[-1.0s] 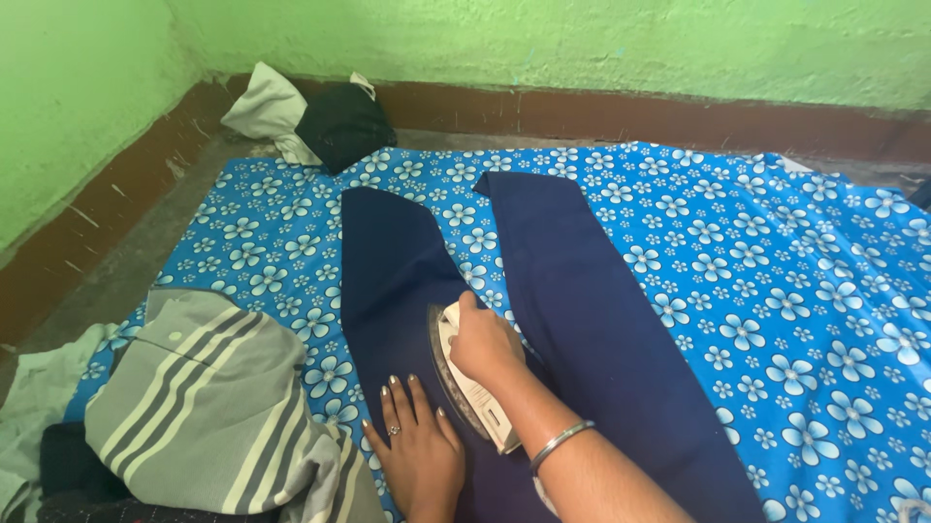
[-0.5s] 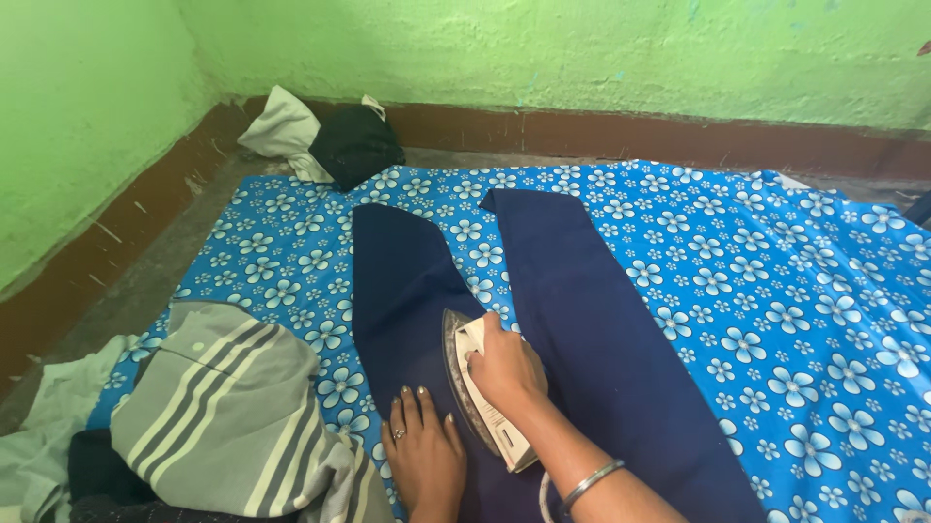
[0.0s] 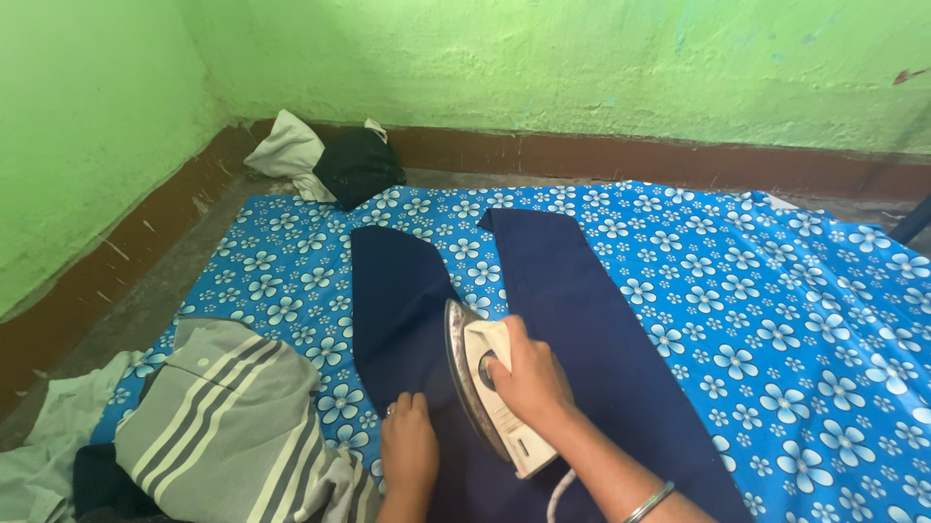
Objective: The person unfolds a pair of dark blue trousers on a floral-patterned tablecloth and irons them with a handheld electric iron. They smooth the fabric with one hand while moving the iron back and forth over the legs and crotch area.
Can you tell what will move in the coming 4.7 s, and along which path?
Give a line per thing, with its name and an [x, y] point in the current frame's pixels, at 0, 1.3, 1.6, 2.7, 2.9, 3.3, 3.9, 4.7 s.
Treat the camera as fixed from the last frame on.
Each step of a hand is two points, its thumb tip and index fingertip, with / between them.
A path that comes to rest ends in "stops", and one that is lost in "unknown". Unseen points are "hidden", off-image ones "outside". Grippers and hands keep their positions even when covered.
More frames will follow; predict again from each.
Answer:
white electric iron: [496, 389] [449, 421] [453, 414] [456, 413] [487, 388] [501, 344] [493, 365] [473, 429]
dark blue trousers: [585, 375] [579, 376] [575, 372] [576, 368] [576, 368] [598, 329] [591, 342] [585, 384]
left hand: [417, 424]/[423, 414] [401, 335]/[384, 285] [405, 341]/[409, 321] [418, 394]/[403, 375] [434, 398]/[415, 377] [567, 413]/[559, 374] [597, 495]/[591, 459] [451, 480]/[438, 449]
right hand: [490, 359]/[504, 328] [434, 386]/[450, 363] [434, 386]/[449, 367] [433, 376]/[453, 349] [462, 341]/[472, 308] [476, 301]/[487, 275] [465, 328]/[470, 299] [452, 392]/[460, 366]

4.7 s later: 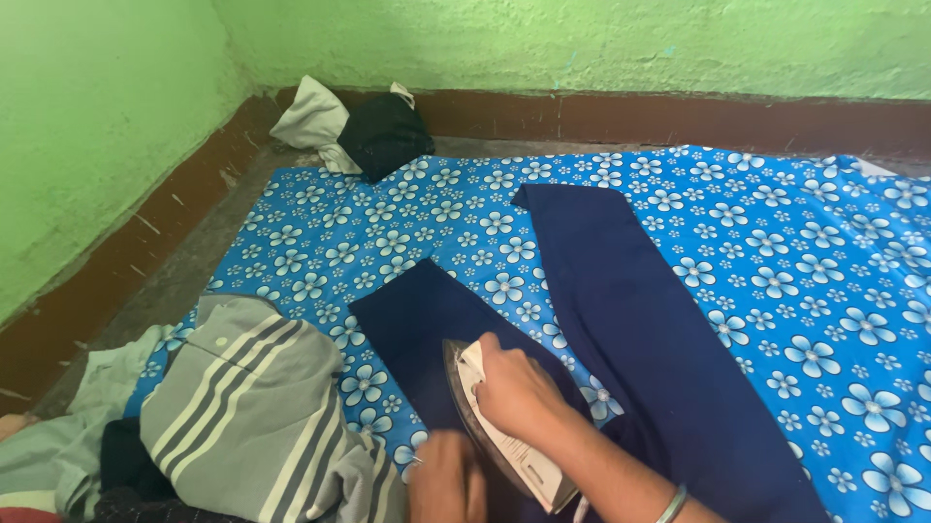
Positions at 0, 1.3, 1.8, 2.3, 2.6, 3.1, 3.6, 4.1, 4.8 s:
white electric iron: [506, 426] [488, 370] [481, 394] [480, 383] [482, 397] [485, 358] [479, 372] [474, 353] [447, 325]
left hand: [482, 474]/[468, 440] [461, 435]/[429, 396] [463, 431]/[426, 390] [460, 421]/[414, 385] [452, 418]/[412, 385] stops
right hand: [484, 385]/[493, 357] [491, 335]/[484, 304] [478, 369]/[464, 336] [480, 353]/[473, 320] [481, 368]/[473, 335] [481, 335]/[477, 294] [480, 344]/[469, 311] [464, 333]/[468, 289] [440, 311]/[435, 258]

